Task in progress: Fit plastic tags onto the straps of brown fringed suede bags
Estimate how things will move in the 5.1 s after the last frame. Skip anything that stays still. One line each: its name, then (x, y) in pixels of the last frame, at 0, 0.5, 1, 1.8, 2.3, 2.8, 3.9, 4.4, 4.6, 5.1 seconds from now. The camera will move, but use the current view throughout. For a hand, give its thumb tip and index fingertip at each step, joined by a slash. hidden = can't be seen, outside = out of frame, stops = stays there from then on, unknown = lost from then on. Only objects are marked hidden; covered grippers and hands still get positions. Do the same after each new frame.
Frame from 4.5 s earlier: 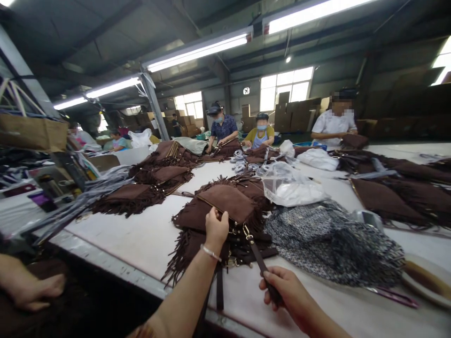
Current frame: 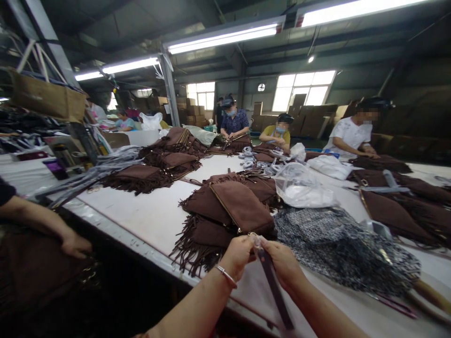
long clear plastic strap sleeve: (273, 282) (270, 282) (252, 293) (242, 296) (238, 287) (239, 301) hidden hidden hidden (244, 271)
left hand: (258, 235)/(261, 242) (264, 256)/(266, 262) (258, 262)/(256, 270) (252, 276)/(247, 269) (243, 273)/(245, 284) (242, 269)/(247, 284) unknown
right hand: (261, 240)/(259, 253) (253, 233)/(253, 243) (244, 242)/(251, 248) (243, 245)/(250, 257) (254, 250)/(250, 246) (243, 273)/(243, 274) unknown

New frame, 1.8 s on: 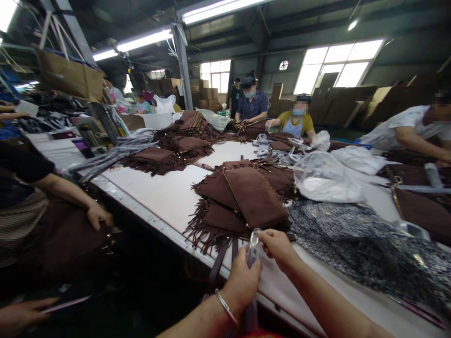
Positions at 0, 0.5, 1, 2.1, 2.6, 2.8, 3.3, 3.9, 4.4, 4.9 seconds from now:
long clear plastic strap sleeve: (252, 277) (248, 268) (249, 282) hidden hidden hidden (255, 255) (257, 258) (261, 261) (261, 263)
left hand: (263, 261)/(258, 254) (254, 257)/(255, 267) (253, 253)/(258, 267) unknown
right hand: (255, 230)/(262, 242) (267, 237)/(262, 233) (254, 257)/(254, 258) unknown

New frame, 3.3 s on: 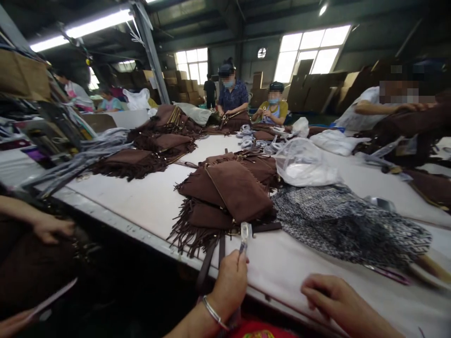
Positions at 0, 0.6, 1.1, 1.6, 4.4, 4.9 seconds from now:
long clear plastic strap sleeve: (242, 252) (244, 254) (249, 256) (249, 259) (251, 243) (249, 249)
left hand: (245, 253)/(248, 265) (236, 264)/(243, 265) (239, 268)/(246, 268) (244, 262)/(246, 270) (258, 255)/(254, 261) unknown
right hand: (306, 292)/(313, 307) (243, 249)/(250, 261) (248, 252)/(253, 259) (251, 263)/(250, 265) outside/(449, 236) unknown

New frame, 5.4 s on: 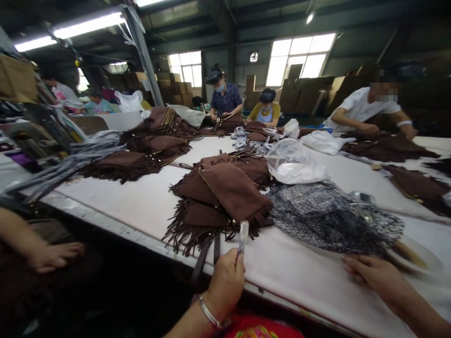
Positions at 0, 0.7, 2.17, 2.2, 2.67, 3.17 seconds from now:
long clear plastic strap sleeve: (241, 249) (242, 248) (239, 275) (239, 275) (262, 269) (274, 279)
left hand: (243, 255)/(245, 266) (234, 259)/(239, 255) (245, 253)/(244, 272) (245, 253)/(244, 272) (256, 260)/(254, 272) (249, 224)/(248, 235)
right hand: (342, 257)/(349, 261) (241, 249)/(250, 263) (245, 243)/(244, 253) (244, 243)/(245, 254) (253, 243)/(253, 251) (251, 246)/(249, 254)

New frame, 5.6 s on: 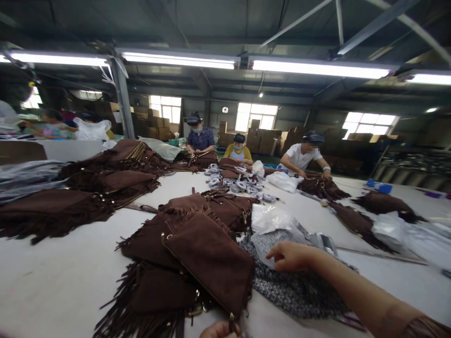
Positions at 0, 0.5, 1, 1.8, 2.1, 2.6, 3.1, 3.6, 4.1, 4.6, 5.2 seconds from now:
small clear plastic wrap piece: hidden hidden (275, 249) outside outside outside outside outside outside outside outside
right hand: (279, 258)/(271, 255) (252, 217)/(255, 218) (275, 242)/(274, 247) outside outside outside outside outside outside outside outside

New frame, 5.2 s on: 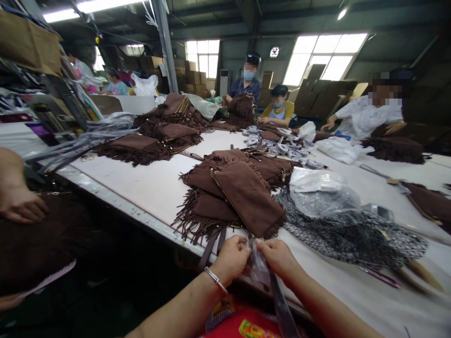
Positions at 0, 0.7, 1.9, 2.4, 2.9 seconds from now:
small clear plastic wrap piece: (257, 265) (248, 247) (244, 248) (240, 247) (241, 252)
left hand: (253, 249)/(251, 242) (244, 236)/(245, 227) (249, 248)/(250, 253) (242, 250)/(248, 250) (242, 241)/(246, 255)
right hand: (257, 240)/(264, 260) (255, 240)/(249, 236) (254, 247)/(249, 249) (248, 248)/(246, 251) (248, 250)/(250, 256)

